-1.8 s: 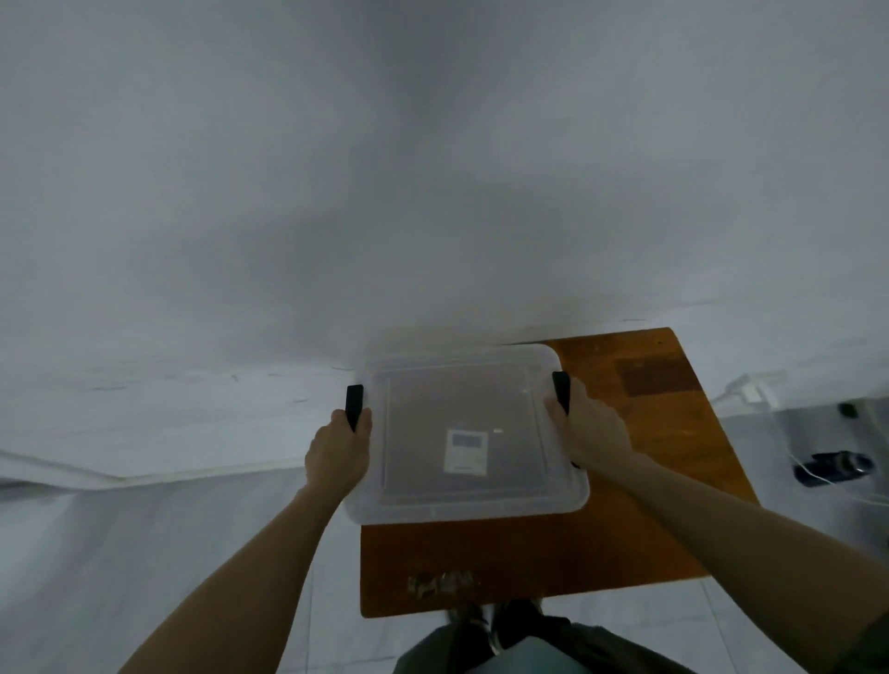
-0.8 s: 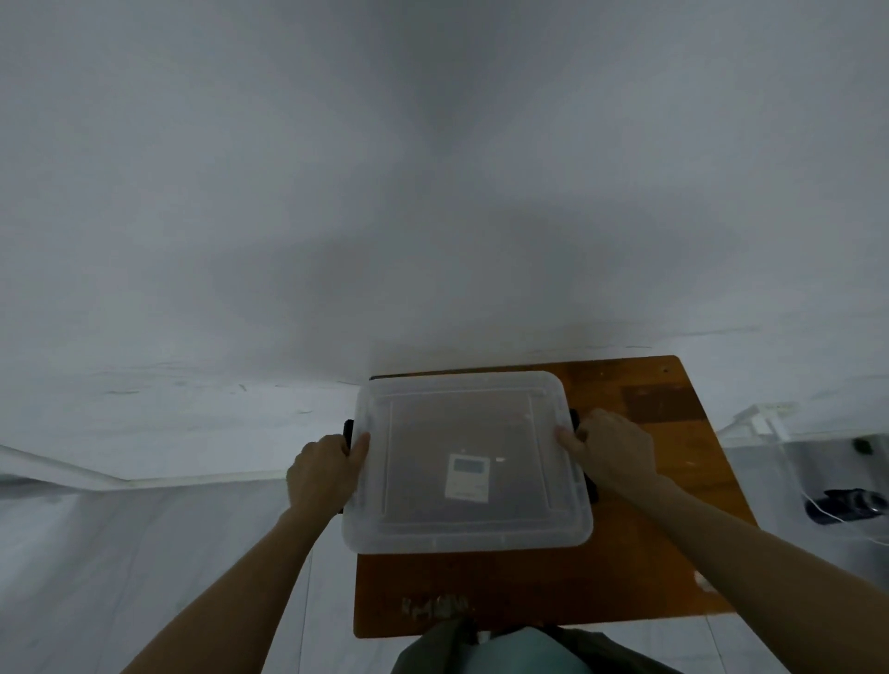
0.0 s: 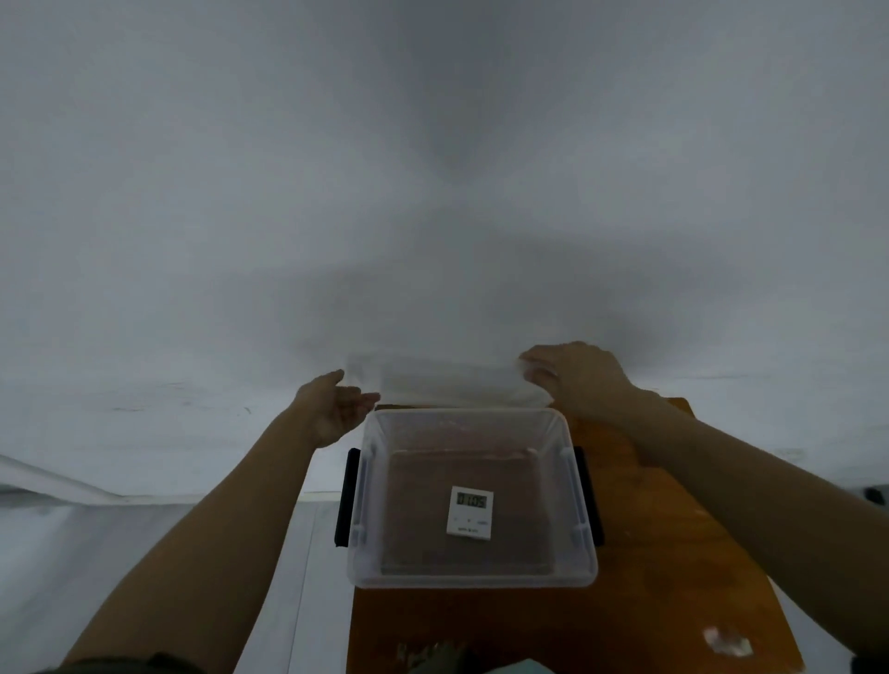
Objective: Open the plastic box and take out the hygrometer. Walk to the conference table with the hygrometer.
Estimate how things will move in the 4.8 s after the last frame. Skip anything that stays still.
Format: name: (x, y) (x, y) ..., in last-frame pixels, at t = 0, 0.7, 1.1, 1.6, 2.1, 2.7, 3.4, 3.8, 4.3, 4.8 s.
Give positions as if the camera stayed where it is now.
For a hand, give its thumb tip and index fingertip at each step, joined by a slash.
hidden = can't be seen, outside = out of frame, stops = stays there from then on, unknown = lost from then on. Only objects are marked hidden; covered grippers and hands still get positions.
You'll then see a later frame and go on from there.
white digital hygrometer: (469, 513) (469, 513) (469, 513) (469, 513) (469, 513) (465, 510) (391, 518) outside outside outside
translucent plastic box lid: (447, 381) (450, 373) (454, 374) (454, 375) (464, 372) (464, 372) (464, 372) (464, 372) hidden hidden
left hand: (351, 378)/(363, 393) (363, 427)/(366, 456) (365, 427)/(363, 457) (368, 440)/(351, 440) (374, 460)/(361, 463) (354, 479)/(346, 477) (363, 549)/(357, 545) outside outside unknown
right hand: (528, 364)/(520, 351) (508, 345)/(510, 339) (520, 358)/(523, 355) (520, 372)/(513, 345) (491, 451)/(490, 432) (468, 539)/(480, 489) (418, 558)/(383, 486) outside outside outside

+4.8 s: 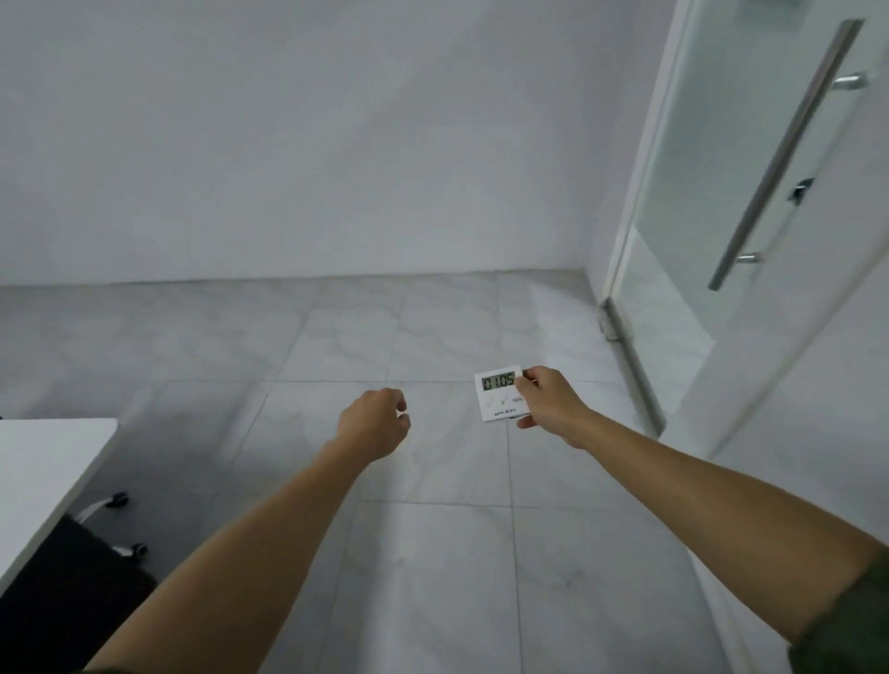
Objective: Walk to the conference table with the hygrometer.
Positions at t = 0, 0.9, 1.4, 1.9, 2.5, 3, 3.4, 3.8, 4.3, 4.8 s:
white digital hygrometer: (500, 393) (336, 224) (266, 186) (176, 186) (100, 173) (41, 173) outside outside outside outside
left hand: (404, 411)/(401, 404) (274, 251)/(271, 254) (218, 210)/(216, 214) (135, 212)/(132, 217) (64, 193)/(60, 198) (11, 192)/(7, 198) outside outside outside outside
right hand: (522, 378)/(513, 384) (339, 207)/(342, 216) (267, 173)/(270, 181) (174, 173)/(178, 181) (100, 163)/(105, 170) (38, 163)/(44, 170) outside outside outside outside

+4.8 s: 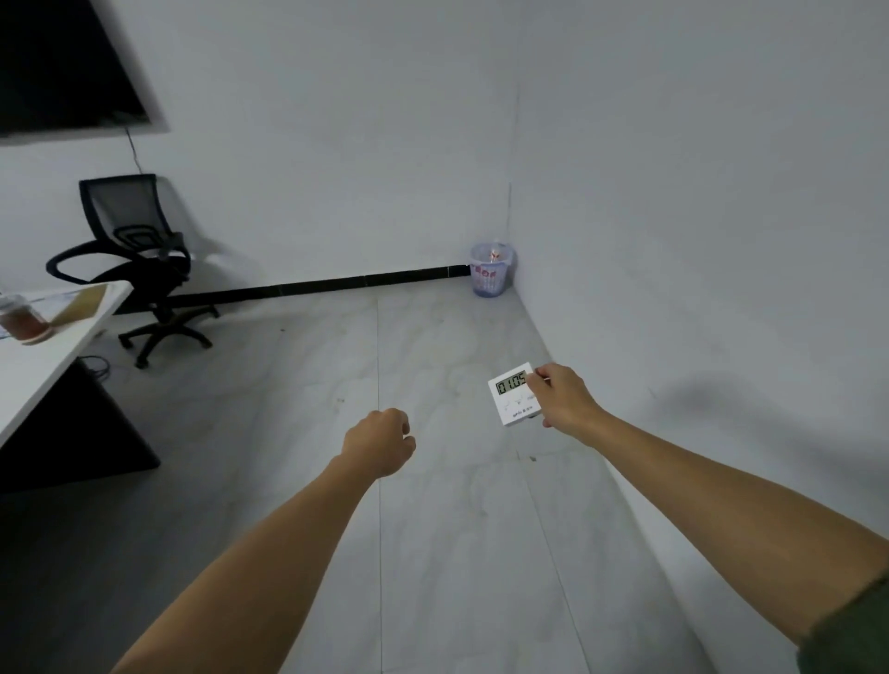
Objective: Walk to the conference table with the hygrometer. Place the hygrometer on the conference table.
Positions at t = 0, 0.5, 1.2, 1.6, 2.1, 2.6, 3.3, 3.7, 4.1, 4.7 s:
white digital hygrometer: (514, 395) (457, 280) (330, 217) (290, 204) (224, 185) (148, 182) (28, 199) outside outside outside
left hand: (411, 432)/(403, 427) (395, 306)/(389, 308) (280, 242)/(276, 247) (249, 227)/(246, 232) (194, 207)/(192, 213) (117, 200)/(117, 206) (17, 210)/(20, 216) outside outside outside
right hand: (531, 373)/(527, 382) (465, 264)/(465, 274) (334, 204)/(336, 213) (292, 193)/(295, 201) (223, 175)/(227, 183) (146, 173)/(151, 180) (19, 191)/(27, 198) outside outside outside

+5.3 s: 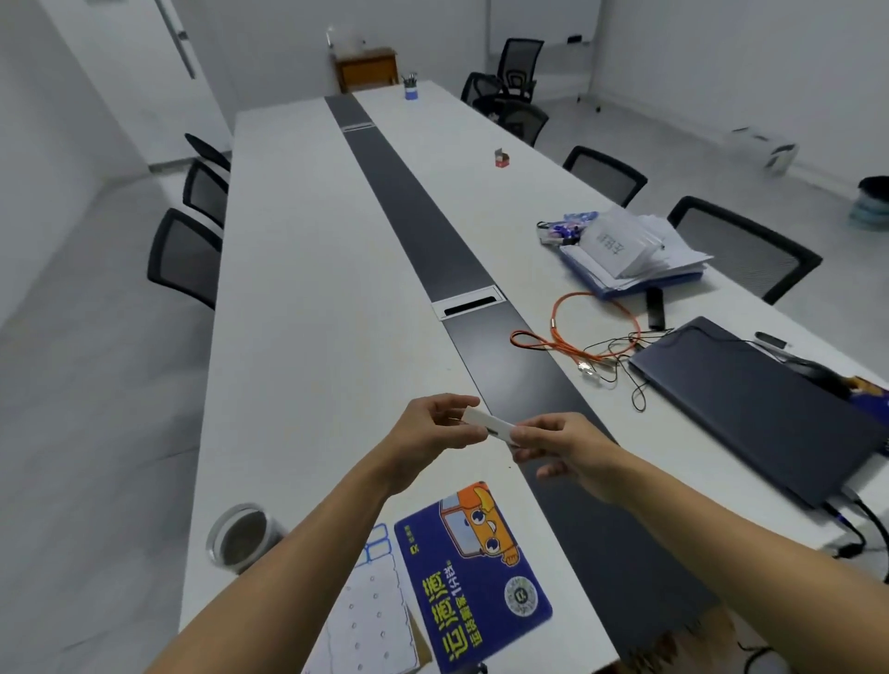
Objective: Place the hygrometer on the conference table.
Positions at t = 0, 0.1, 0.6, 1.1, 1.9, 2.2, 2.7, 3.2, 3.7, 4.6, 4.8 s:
white digital hygrometer: (490, 425) (488, 423) (497, 426) (488, 423) (487, 423) (518, 373) (501, 350) (496, 351) (486, 338) stops
left hand: (485, 430)/(483, 404) (485, 429)/(482, 400) (481, 433)/(485, 400) (460, 420)/(464, 423) (429, 427)/(430, 432) (410, 419)/(406, 417) (422, 411)/(405, 393) (424, 412)/(404, 391) (422, 414)/(404, 395) (389, 408)/(384, 409) (355, 404)/(352, 405)
right hand: (510, 433)/(505, 436) (509, 432)/(503, 435) (520, 430)/(509, 440) (493, 454)/(513, 412) (486, 442)/(509, 411) (511, 387)/(539, 364) (491, 359)/(523, 346) (505, 351)/(507, 360) (495, 338)/(498, 344) (455, 366)/(464, 366) (422, 366)/(427, 359)

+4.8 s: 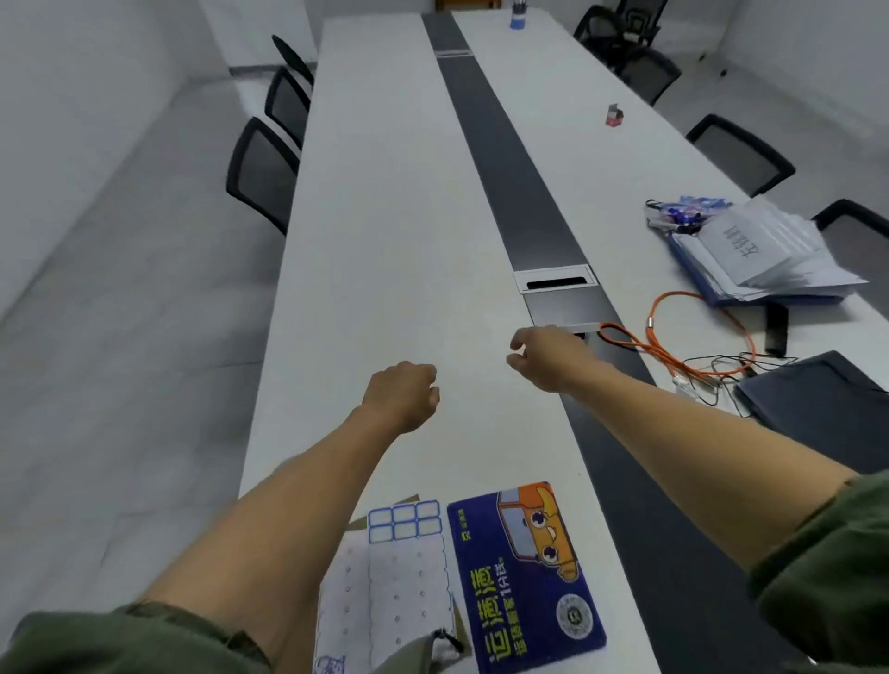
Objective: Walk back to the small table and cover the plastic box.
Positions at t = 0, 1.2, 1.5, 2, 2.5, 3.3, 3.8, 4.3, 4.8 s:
right hand: (512, 353)/(515, 344) outside outside outside outside outside outside outside (0, 8)/(12, 11)

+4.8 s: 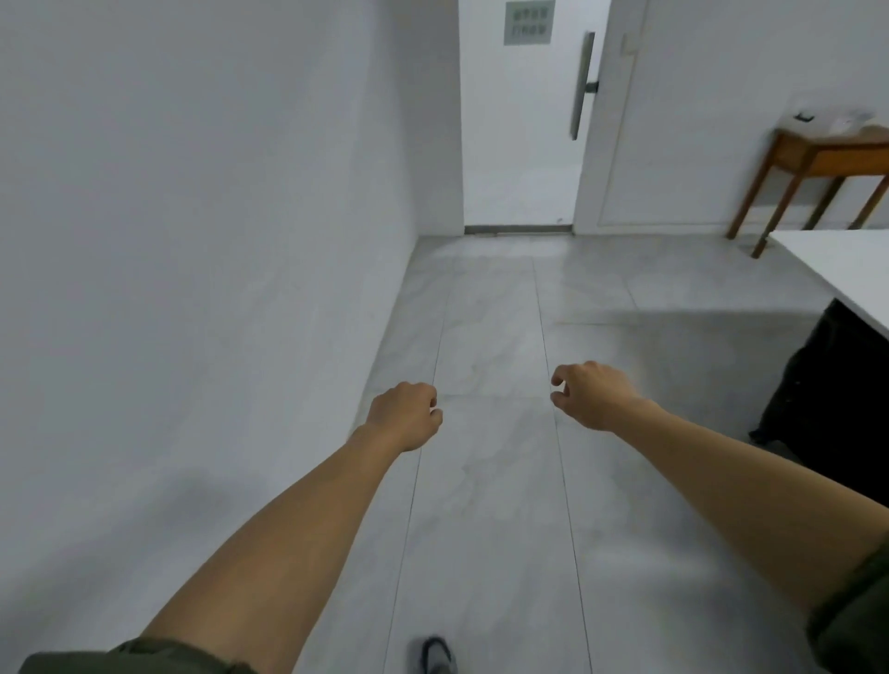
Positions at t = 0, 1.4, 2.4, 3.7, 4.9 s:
left hand: (437, 406)/(429, 406) (517, 163)/(513, 167) (639, 120)/(637, 124) (813, 108)/(809, 113) (877, 93)/(872, 97)
right hand: (552, 391)/(553, 380) (566, 170)/(569, 171) (678, 133)/(684, 136) (854, 119)/(860, 123) outside

